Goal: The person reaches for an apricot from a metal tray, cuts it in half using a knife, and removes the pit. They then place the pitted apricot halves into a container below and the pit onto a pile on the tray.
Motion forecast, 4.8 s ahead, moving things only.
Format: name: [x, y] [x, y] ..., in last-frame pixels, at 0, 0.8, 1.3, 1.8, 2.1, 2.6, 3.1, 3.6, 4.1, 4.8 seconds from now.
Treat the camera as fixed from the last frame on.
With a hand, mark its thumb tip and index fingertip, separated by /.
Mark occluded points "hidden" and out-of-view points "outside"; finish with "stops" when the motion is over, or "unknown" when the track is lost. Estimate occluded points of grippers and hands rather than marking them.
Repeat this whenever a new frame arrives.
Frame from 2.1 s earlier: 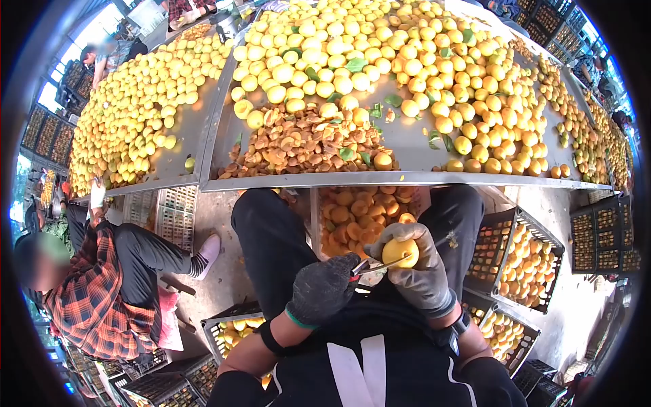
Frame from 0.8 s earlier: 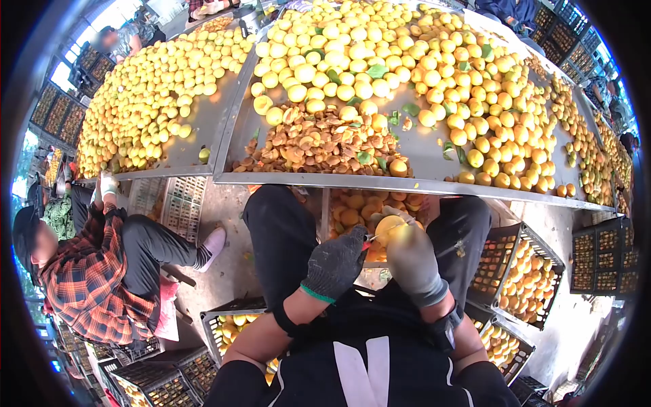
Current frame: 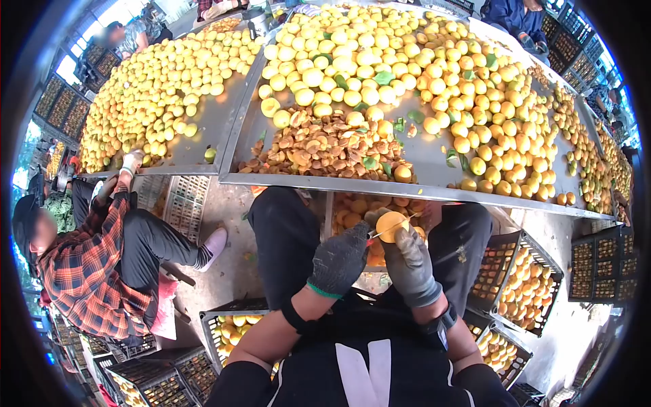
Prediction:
red-handled pitting knife: [370, 239] [378, 247] [380, 241] [389, 248] [383, 246] [369, 238] [359, 221] [353, 203] [317, 205] [323, 205]
yellow-orange apricot: [393, 227] [396, 232] [399, 229] [401, 239] [402, 242] [404, 242] [380, 273] [371, 270] [381, 262] [377, 263]
left hand: [365, 244]/[362, 226] [370, 250]/[378, 212] [374, 240]/[383, 203] [390, 253]/[405, 214] [398, 257]/[405, 218] [390, 247]/[394, 207] [380, 233]/[387, 199] [359, 196]/[356, 195] [336, 187]/[333, 183] [342, 194]/[341, 189]
right hand: [401, 231]/[385, 210] [397, 233]/[389, 216] [392, 234]/[399, 212] [388, 254]/[395, 222] [389, 258]/[399, 223] [396, 249]/[396, 231] [384, 248]/[367, 247] [363, 258]/[357, 254] [393, 239]/[368, 241] [364, 272]/[368, 255]

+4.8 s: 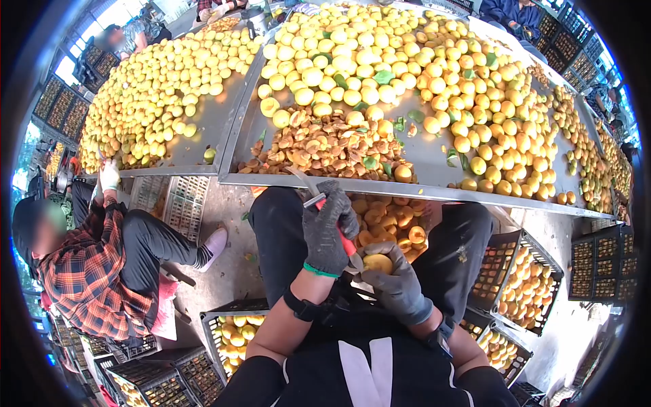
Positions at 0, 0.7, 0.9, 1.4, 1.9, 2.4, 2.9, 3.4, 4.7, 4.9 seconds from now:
red-handled pitting knife: [323, 207] [316, 219] [317, 221] [327, 226] [344, 234] [341, 224] [358, 258] [344, 232] [319, 223] [321, 225]
yellow-orange apricot: [377, 265] [374, 271] [376, 269] [377, 273] [377, 280] [384, 293] [384, 284] [375, 300] hidden hidden
left hand: [342, 195]/[341, 190] [328, 201]/[335, 206] [332, 204]/[338, 209] [349, 211]/[349, 210] [366, 225]/[367, 222] [366, 217]/[367, 220] [380, 254]/[374, 240] [372, 227]/[372, 227] [326, 208]/[323, 222] [328, 214]/[326, 226]
right hand: [365, 273]/[369, 256] [361, 277]/[374, 257] [364, 274]/[373, 257] [365, 278]/[373, 263] [359, 287]/[372, 269] [360, 298]/[374, 284] [364, 292]/[368, 269] [357, 321]/[369, 290] [372, 232]/[369, 228] [388, 218]/[384, 205]

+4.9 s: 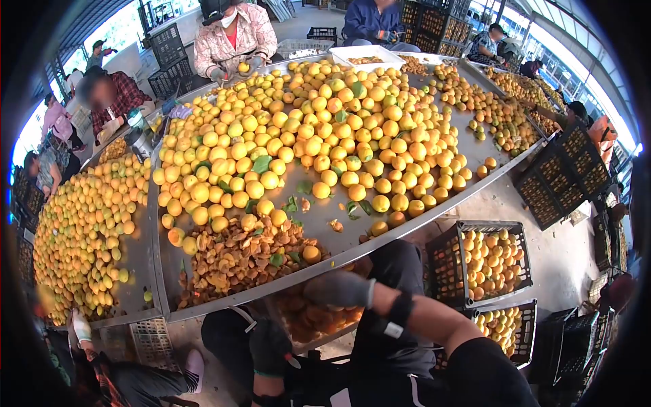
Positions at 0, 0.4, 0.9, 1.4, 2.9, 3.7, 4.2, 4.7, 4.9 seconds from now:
red-handled pitting knife: [260, 333] [272, 325] [279, 324] [280, 326] [252, 346] outside outside [251, 340] [251, 313]
yellow apricot: hidden hidden hidden [376, 219] [391, 218] outside hidden hidden hidden
left hand: [262, 321]/[265, 332] [280, 317]/[280, 327] [288, 318]/[288, 325] [290, 321]/[289, 327] [260, 339]/[264, 340] outside outside [263, 336]/[267, 342] [263, 311]/[265, 317]
right hand: [313, 302]/[305, 292] [401, 182]/[406, 175] [399, 194]/[396, 179] [376, 237]/[371, 205] [396, 199]/[372, 191] outside [208, 402]/[199, 394] [407, 216]/[399, 199] [393, 200]/[392, 190]

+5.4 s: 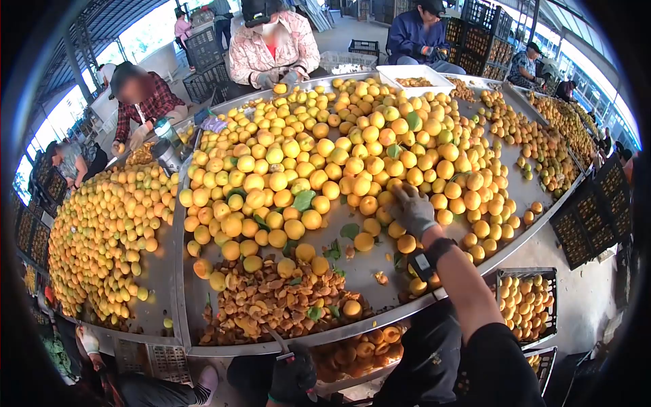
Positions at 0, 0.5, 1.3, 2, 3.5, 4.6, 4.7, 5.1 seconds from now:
red-handled pitting knife: [289, 359] [302, 360] [340, 374] [358, 397] outside outside outside outside
greenish-yellow apricot: hidden hidden [355, 389] [373, 404] outside outside stops
left hand: [302, 358]/[305, 353] [304, 355]/[314, 348] [341, 385]/[333, 375] [347, 406]/[343, 398] outside outside outside outside/[353, 402]
right hand: [390, 210]/[398, 189] [389, 204]/[391, 185] [353, 385]/[341, 373] outside/[358, 402] outside outside/[356, 406] stops

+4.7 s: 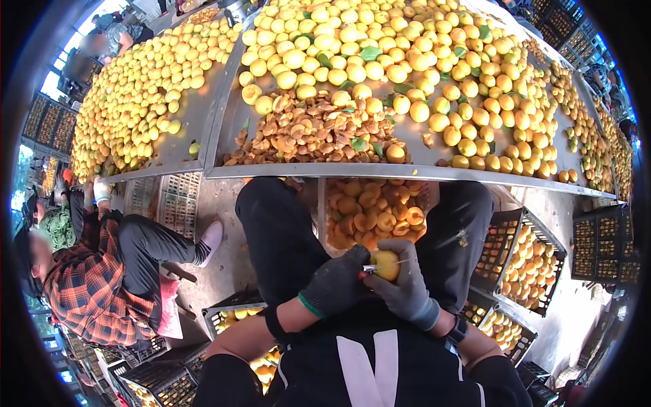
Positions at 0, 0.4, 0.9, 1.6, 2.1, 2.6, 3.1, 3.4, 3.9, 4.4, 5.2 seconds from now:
red-handled pitting knife: [367, 270] [366, 265] [364, 258] [369, 273] [377, 259] [378, 254] [381, 242] [374, 237] [368, 236] [367, 239] [380, 248]
greenish-yellow apricot: [384, 266] [386, 263] [422, 246] [417, 258] [415, 250] [412, 243] [407, 231] [395, 228] [389, 222] [387, 230] [400, 235]
left hand: [375, 288]/[367, 259] [374, 280]/[371, 255] [377, 273]/[374, 231] [362, 276]/[369, 260] [374, 271]/[377, 250] [380, 266]/[371, 241] [380, 255]/[372, 229] [371, 248]/[367, 225] [357, 245]/[358, 226] [355, 249]/[357, 232] [383, 251]/[394, 210]
right hand: [368, 281]/[384, 247] [374, 281]/[377, 250] [431, 259]/[417, 220] [393, 285]/[419, 240] [394, 277]/[413, 232] [397, 272]/[409, 220] [395, 249]/[404, 206] [406, 231]/[393, 209] [402, 224]/[389, 200] [393, 235]/[383, 214] [385, 248]/[385, 220]

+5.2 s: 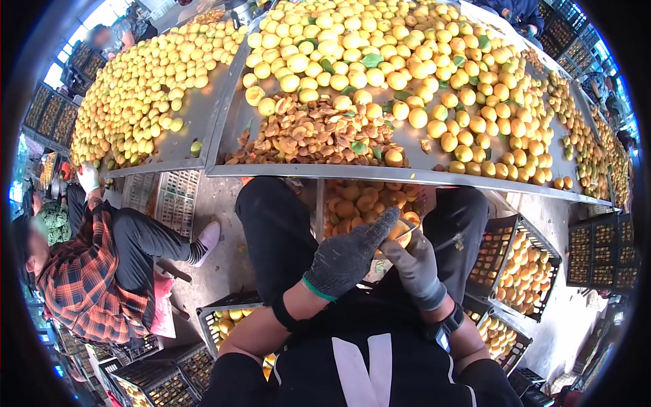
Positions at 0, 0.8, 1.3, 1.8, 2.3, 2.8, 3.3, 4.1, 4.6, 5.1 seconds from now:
red-handled pitting knife: [378, 247] [372, 248] [377, 255] [375, 250] [377, 260] [367, 242] [341, 222] [334, 210] [300, 224] [305, 229]
greenish-yellow apricot: [398, 234] [393, 235] [399, 246] [397, 238] [398, 253] [393, 245] [393, 243] [355, 257] [363, 249] [356, 272]
left hand: [381, 250]/[393, 210] [369, 253]/[375, 211] [387, 260]/[400, 218] [376, 252]/[385, 209] [386, 267]/[401, 224] [379, 250]/[390, 210] [366, 233]/[365, 191] [343, 198]/[346, 174] [314, 212]/[314, 184] [321, 219]/[323, 186]
right hand: [384, 246]/[383, 220] [397, 238]/[383, 226] [382, 260]/[397, 228] [403, 238]/[395, 232] [384, 264]/[398, 237] [398, 256]/[395, 216] [386, 244]/[381, 230] [345, 270]/[344, 254] [350, 260]/[358, 236] [354, 291]/[344, 263]

